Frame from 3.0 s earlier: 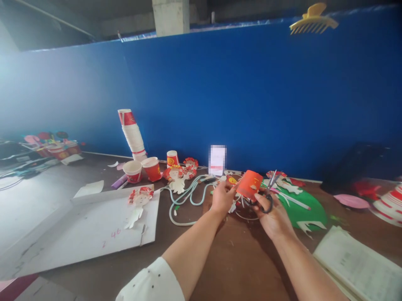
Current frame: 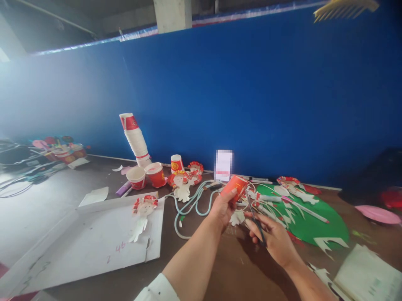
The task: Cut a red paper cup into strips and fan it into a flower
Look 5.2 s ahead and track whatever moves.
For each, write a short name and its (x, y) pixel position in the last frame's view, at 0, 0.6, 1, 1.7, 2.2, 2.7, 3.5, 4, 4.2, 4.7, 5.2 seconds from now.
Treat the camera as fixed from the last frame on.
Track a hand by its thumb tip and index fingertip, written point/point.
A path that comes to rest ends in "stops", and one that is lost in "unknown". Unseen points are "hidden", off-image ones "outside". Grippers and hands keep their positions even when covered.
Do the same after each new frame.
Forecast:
red paper cup: (234, 189) (236, 190) (242, 190) (236, 184) (242, 184) (242, 184) (253, 192) (262, 208) (258, 213) stops
black-handled scissors: (257, 222) (268, 213) (275, 207) (265, 217) (257, 221) (261, 234) (267, 259) (272, 269) stops
left hand: (236, 189)/(234, 189) (240, 191)/(238, 188) (247, 196)/(245, 192) (242, 192)/(239, 190) (251, 194)/(249, 192) (249, 196)/(247, 195) (254, 197)/(252, 193) (260, 209)/(256, 205) (257, 205)/(255, 201) (256, 203)/(255, 200) (257, 205)/(259, 201)
right hand: (249, 222)/(244, 214) (257, 213)/(258, 203) (265, 209)/(272, 197) (261, 218)/(265, 213) (259, 229)/(267, 236) unknown

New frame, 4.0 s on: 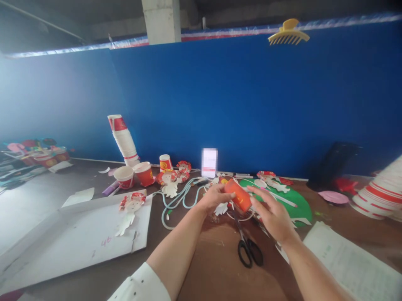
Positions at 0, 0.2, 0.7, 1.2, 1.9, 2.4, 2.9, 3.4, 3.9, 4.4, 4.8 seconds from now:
red paper cup: (239, 195) (236, 200) (236, 200) (235, 202) (234, 177) (252, 194) (247, 200) (247, 207) (243, 205) (243, 203) (253, 195)
left hand: (237, 195)/(235, 193) (235, 192)/(234, 190) (233, 190)/(234, 190) (234, 192)/(237, 190) (239, 190)/(242, 187) (248, 217)/(257, 214) (258, 214)/(237, 183) (239, 197)/(242, 192) (232, 190)/(235, 192) (237, 192)/(235, 187) (250, 200)/(243, 184)
right hand: (252, 197)/(246, 188) (247, 206)/(243, 193) (244, 210)/(241, 198) (243, 213)/(241, 208) (257, 198)/(259, 185) (257, 202)/(260, 191) (255, 205)/(263, 187) (258, 203)/(254, 203) (257, 201)/(263, 188) (244, 210)/(239, 207) (249, 210)/(243, 195)

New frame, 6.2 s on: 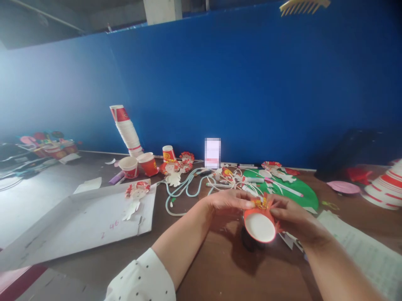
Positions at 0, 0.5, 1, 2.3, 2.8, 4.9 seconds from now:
red paper cup: (261, 222) (259, 214) (256, 211) (245, 186) (241, 183) (248, 187)
left hand: (252, 205)/(261, 204) (248, 201)/(258, 199) (245, 196)/(244, 193) (232, 179)/(232, 178) (229, 176)/(228, 176) unknown
right hand: (270, 210)/(265, 209) (262, 193)/(257, 186) (272, 188)/(255, 183) (256, 189)/(257, 185) (253, 190)/(256, 191) (262, 184)/(251, 178)

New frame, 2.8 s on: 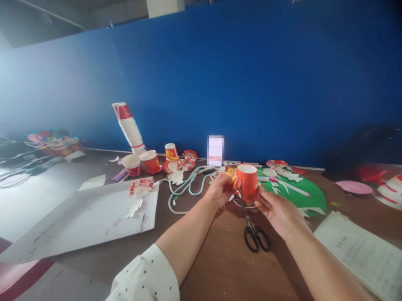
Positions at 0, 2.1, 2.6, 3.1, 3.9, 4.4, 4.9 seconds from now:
red paper cup: (246, 181) (254, 186) (249, 189) (251, 189) (248, 191) stops
right hand: (258, 189)/(262, 190) (269, 183)/(257, 177) (263, 184)/(254, 177) (265, 187)/(258, 181) (259, 189)/(249, 186) (256, 189)/(247, 189) (254, 192)/(249, 194)

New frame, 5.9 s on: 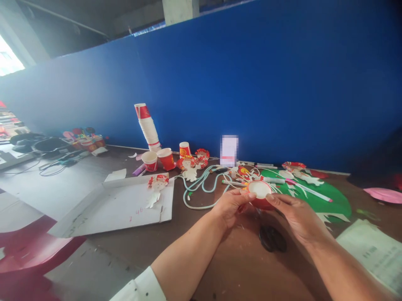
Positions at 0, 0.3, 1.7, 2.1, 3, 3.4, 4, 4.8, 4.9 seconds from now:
red paper cup: (259, 194) (258, 193) (244, 191) (242, 191) (240, 188) (240, 171) (240, 180) (238, 176) (238, 176)
black-handled scissors: (270, 235) (270, 235) (269, 230) (298, 232) (280, 207) (273, 185) (280, 191) (275, 188) (278, 187)
left hand: (256, 195)/(254, 199) (254, 192)/(251, 197) (240, 184)/(241, 180) (238, 183)/(240, 180) (236, 180)/(239, 177) (237, 165)/(239, 163) (238, 173)/(241, 172) (235, 171)/(237, 170) (235, 171)/(237, 169)
right hand: (265, 195)/(261, 195) (263, 194)/(258, 193) (280, 236)/(272, 229) (293, 235)/(281, 217) (275, 209)/(263, 202) (267, 182)/(261, 181) (278, 188)/(269, 186) (275, 186)/(271, 185) (278, 185)/(273, 183)

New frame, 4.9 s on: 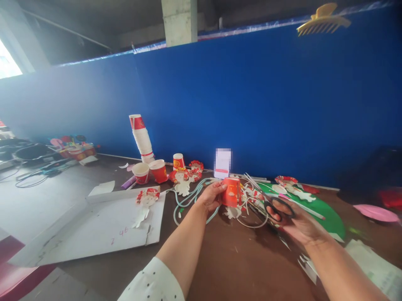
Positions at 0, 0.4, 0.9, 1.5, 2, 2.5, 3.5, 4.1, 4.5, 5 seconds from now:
red paper cup: (231, 191) (232, 190) (234, 189) (233, 189) (233, 188) (232, 186) (231, 189) (230, 187) (240, 178) (231, 182)
black-handled scissors: (271, 205) (263, 207) (261, 205) (260, 204) (261, 203) (255, 203) (257, 204) (252, 203) (255, 200) (246, 203)
left hand: (228, 186)/(231, 184) (227, 186)/(229, 182) (228, 185)/(229, 182) (228, 185)/(230, 182) (227, 185)/(230, 182) (226, 184)/(228, 180) (227, 185)/(230, 182) (223, 180)/(224, 181) (225, 177)/(229, 183) (232, 180)/(237, 189)
right hand: (271, 203)/(266, 200) (262, 205)/(254, 204) (260, 204)/(253, 201) (259, 201)/(255, 203) (262, 200)/(261, 205) (253, 204)/(247, 200) (252, 201)/(248, 202) (249, 202)/(247, 203) (251, 199)/(251, 199) (241, 203)/(241, 199)

